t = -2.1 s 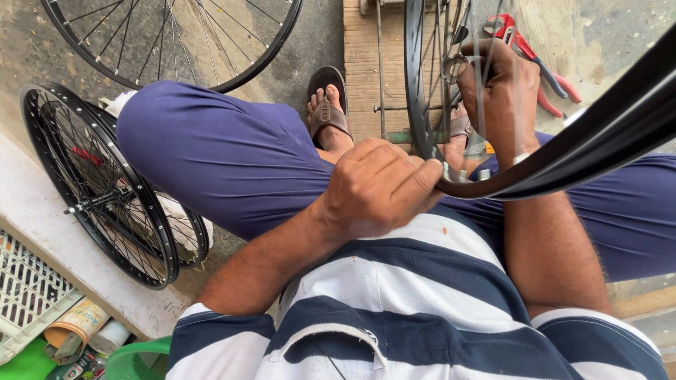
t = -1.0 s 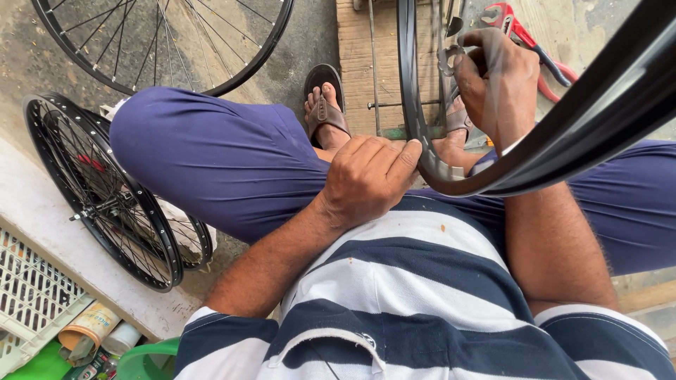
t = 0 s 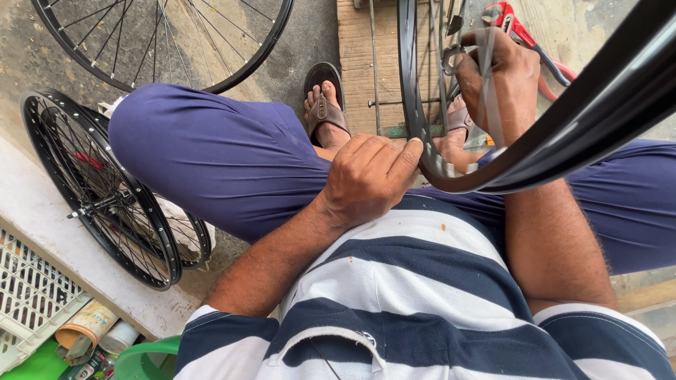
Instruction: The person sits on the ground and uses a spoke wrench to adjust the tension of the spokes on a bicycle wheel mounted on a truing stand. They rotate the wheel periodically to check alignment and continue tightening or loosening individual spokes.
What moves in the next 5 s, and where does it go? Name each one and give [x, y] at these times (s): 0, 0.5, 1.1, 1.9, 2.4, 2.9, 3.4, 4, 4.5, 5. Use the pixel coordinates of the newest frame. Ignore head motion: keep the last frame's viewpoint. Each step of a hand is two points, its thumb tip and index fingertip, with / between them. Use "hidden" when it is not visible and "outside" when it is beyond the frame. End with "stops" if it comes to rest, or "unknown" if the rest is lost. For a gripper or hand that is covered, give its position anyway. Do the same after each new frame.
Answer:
black spoked bicycle wheel: [539, 152] [533, 165] [535, 159] [544, 146] [543, 133] [533, 151] [542, 141] [543, 151] [543, 168] [544, 169]
round silver spoke wrench: [453, 60] [450, 61] [447, 64] [428, 83] [426, 84] [442, 110] [475, 46] [472, 45] [472, 48] [477, 43]
left hand: [420, 162]/[416, 139] [441, 185]/[427, 159] [437, 184]/[425, 157] [442, 56]/[422, 2] [443, 60]/[424, 2] [435, 76]/[432, 45] [423, 167]/[434, 144] [415, 157]/[415, 138] [440, 192]/[428, 167] [434, 186]/[424, 164]
right hand: [464, 58]/[465, 48] [464, 59]/[466, 49] [458, 61]/[460, 48] [427, 69]/[431, 54] [423, 87]/[421, 71] [434, 83]/[442, 65] [461, 56]/[476, 33] [455, 57]/[471, 36] [458, 58]/[475, 35] [460, 53]/[477, 32]

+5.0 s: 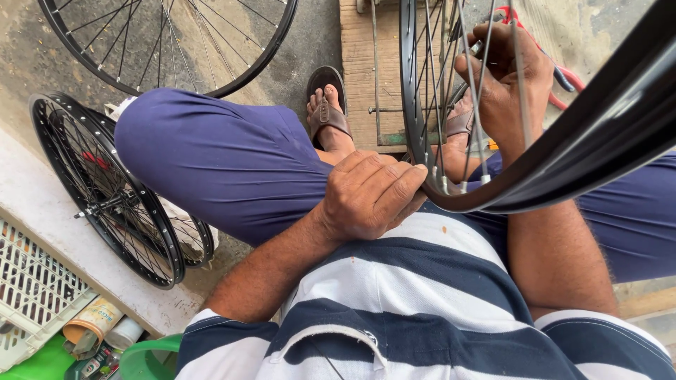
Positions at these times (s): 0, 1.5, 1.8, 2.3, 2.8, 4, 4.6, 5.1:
black spoked bicycle wheel: [539, 174] [531, 146] [533, 134] [560, 142] [545, 139] [536, 148] [533, 170] [530, 172]
round silver spoke wrench: [474, 50] [433, 97] [437, 93] [433, 81] [436, 76] [447, 72] [457, 95] [460, 91]
left hand: [431, 190]/[421, 168] [431, 111]/[453, 79] [442, 116]/[444, 85] [440, 79]/[428, 66] [457, 184]/[451, 142] [417, 165]/[415, 145] [423, 165]/[415, 144] [428, 170]/[416, 148]
right hand: [457, 59]/[474, 39] [482, 56]/[493, 48] [483, 48]/[495, 38] [436, 82]/[438, 71] [447, 72]/[451, 60] [457, 68]/[464, 58] [457, 121]/[458, 104] [460, 99]/[465, 95]

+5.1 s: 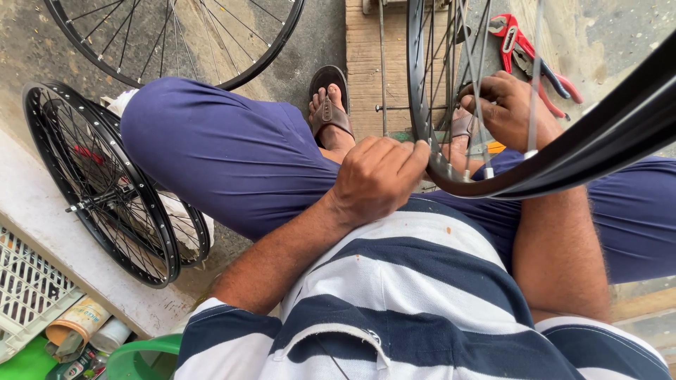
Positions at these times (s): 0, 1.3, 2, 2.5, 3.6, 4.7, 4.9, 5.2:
black spoked bicycle wheel: [539, 171] [535, 157] [538, 157] [531, 155] [552, 147] [549, 164] [544, 166] [542, 166]
round silver spoke wrench: [465, 93] [429, 87] [418, 86] [456, 60] [446, 89] [469, 54] stops
left hand: [436, 167]/[425, 144] [443, 53]/[434, 12] [440, 50]/[431, 8] [439, 45]/[438, 24] [454, 87]/[426, 62] [423, 152]/[427, 127] [428, 153]/[428, 135] [430, 148]/[427, 131]
right hand: [465, 101]/[470, 98] [433, 91]/[437, 74] [424, 83]/[425, 81] [447, 77]/[461, 60] [453, 84]/[444, 69] [490, 44]/[488, 45] stops

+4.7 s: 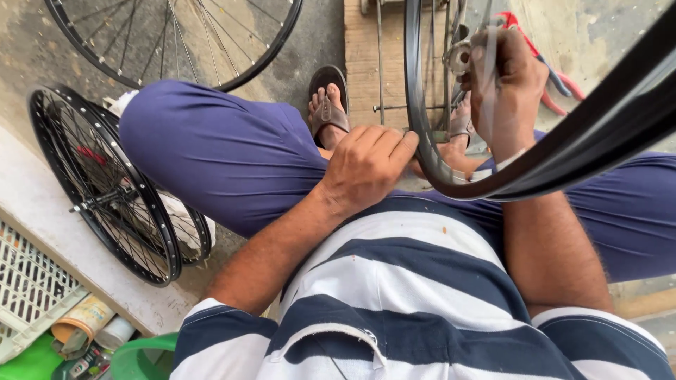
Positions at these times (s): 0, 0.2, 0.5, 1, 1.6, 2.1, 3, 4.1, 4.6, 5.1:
black spoked bicycle wheel: [539, 169] [533, 172] [532, 171] [533, 175] [534, 171] [534, 171] [529, 160] [530, 172] [528, 162] [523, 159]
round silver spoke wrench: [458, 58] [461, 56] [461, 57] [459, 57] [464, 60] [434, 80] [428, 91] [419, 105] [422, 106] [425, 106]
left hand: [414, 158]/[416, 134] [418, 159]/[417, 142] [420, 154]/[417, 138] [437, 186]/[424, 162] [435, 184]/[422, 159] [434, 185]/[424, 161] [438, 191]/[426, 159] [424, 63]/[417, 24] [446, 88]/[423, 15] [449, 88]/[429, 20]
right hand: [479, 48]/[477, 50] [481, 48]/[476, 48] [479, 48]/[475, 47] [480, 47]/[478, 49] [481, 46]/[477, 43] [442, 82]/[443, 64] [417, 102]/[433, 93] [414, 125]/[424, 89] [444, 78]/[440, 60] [444, 91]/[431, 78]

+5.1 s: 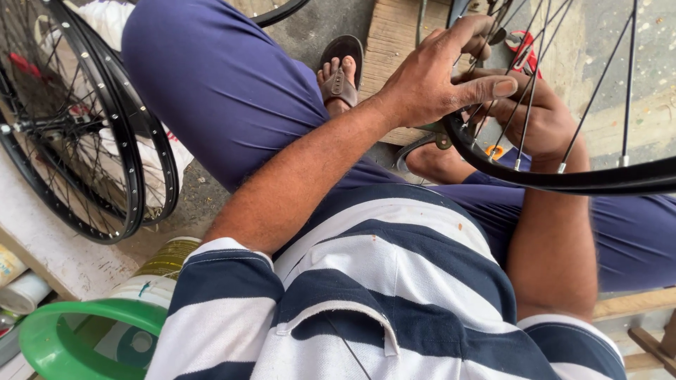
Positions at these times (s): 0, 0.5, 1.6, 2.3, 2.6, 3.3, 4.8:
black spoked bicycle wheel: [549, 183] [552, 186] [559, 190] [558, 190] [556, 192] [554, 199] [551, 200]
round silver spoke wrench: [463, 111] [465, 112] [534, 69] [532, 69] [527, 69] stops
left hand: [504, 99]/[493, 29] [503, 97]/[492, 21] [449, 168]/[454, 141] [453, 166]/[458, 143] [455, 167]/[457, 144] [459, 167]/[458, 144] [446, 152]/[453, 132]
right hand: [485, 101]/[475, 86] [469, 78]/[470, 86] [533, 73]/[542, 68] [535, 71]/[542, 60] [528, 70]/[540, 60] [528, 75]/[539, 59] [524, 69]/[537, 58]

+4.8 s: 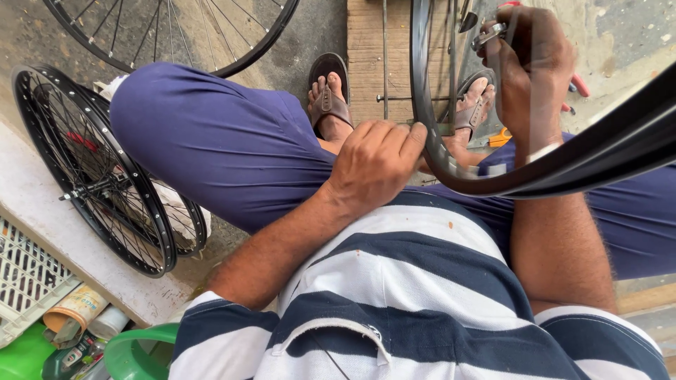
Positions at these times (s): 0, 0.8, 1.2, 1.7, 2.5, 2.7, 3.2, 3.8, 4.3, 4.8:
round silver spoke wrench: [488, 36] [490, 34] [488, 38] [446, 96] [432, 96] [431, 91] [468, 65] [478, 49] [478, 47] [488, 51]
left hand: [418, 146]/[418, 125] [431, 156]/[428, 135] [439, 167]/[431, 143] [432, 161]/[428, 144] [424, 153]/[425, 139] [424, 151]/[425, 138] [457, 186]/[435, 147] [416, 150]/[418, 128] [424, 156]/[422, 135] [423, 155]/[423, 134]
right hand: [486, 39]/[499, 22] [490, 39]/[500, 24] [491, 36]/[496, 26] [449, 88]/[444, 73] [434, 97]/[435, 79] [423, 92]/[439, 86] [466, 75]/[475, 68] [480, 62]/[496, 53] [480, 57]/[497, 50] [498, 50]/[492, 37]

